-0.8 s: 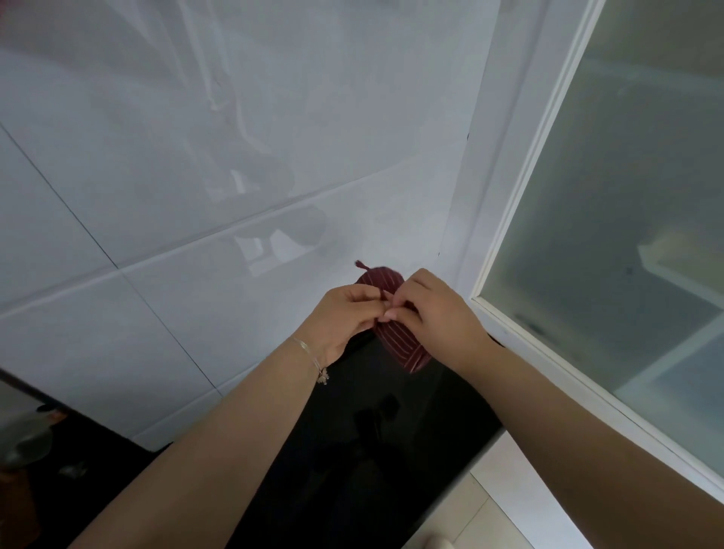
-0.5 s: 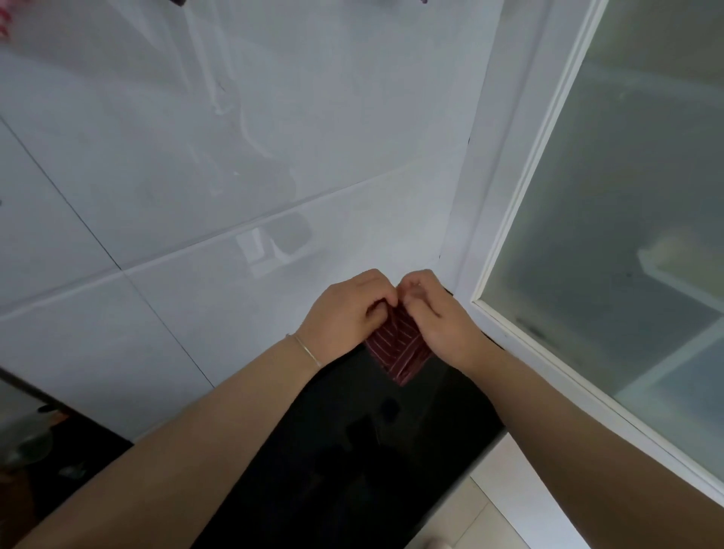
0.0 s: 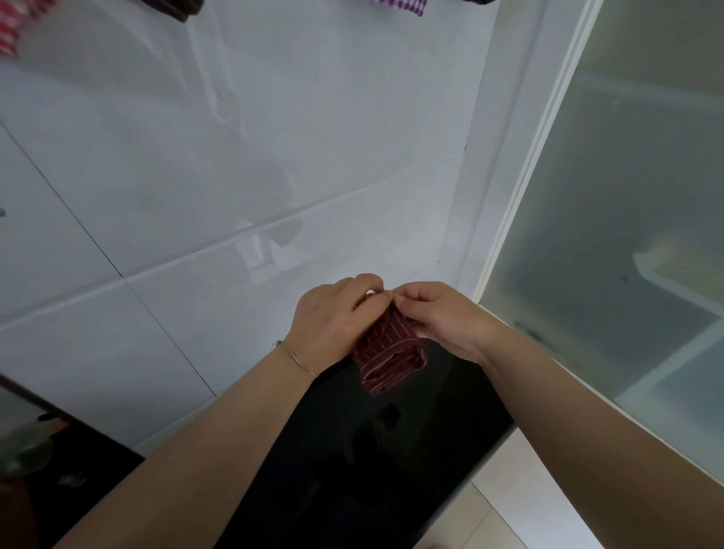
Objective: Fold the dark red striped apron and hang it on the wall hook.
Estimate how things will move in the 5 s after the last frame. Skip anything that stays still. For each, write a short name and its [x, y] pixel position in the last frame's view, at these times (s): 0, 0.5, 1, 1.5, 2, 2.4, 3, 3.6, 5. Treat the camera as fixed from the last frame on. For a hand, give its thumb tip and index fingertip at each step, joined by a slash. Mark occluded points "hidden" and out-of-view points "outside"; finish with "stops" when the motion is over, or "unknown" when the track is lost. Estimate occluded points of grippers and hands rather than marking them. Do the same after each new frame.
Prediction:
dark red striped apron: [388, 342] [403, 338] [412, 335] [394, 351] [400, 329] [402, 346] [398, 336] [394, 314] outside
left hand: [380, 295]/[384, 289] [383, 292]/[392, 291] [394, 284]/[404, 297] [403, 324]/[406, 318] [396, 304]/[398, 298] [377, 311]/[393, 306] [385, 315]/[386, 311] [388, 278]/[396, 281] outside
right hand: [390, 299]/[376, 309] [403, 271]/[410, 303] [410, 287]/[411, 302] [388, 294]/[385, 301] [401, 299]/[401, 303] [409, 293]/[426, 326] [403, 312]/[390, 303] [405, 285]/[404, 286] outside

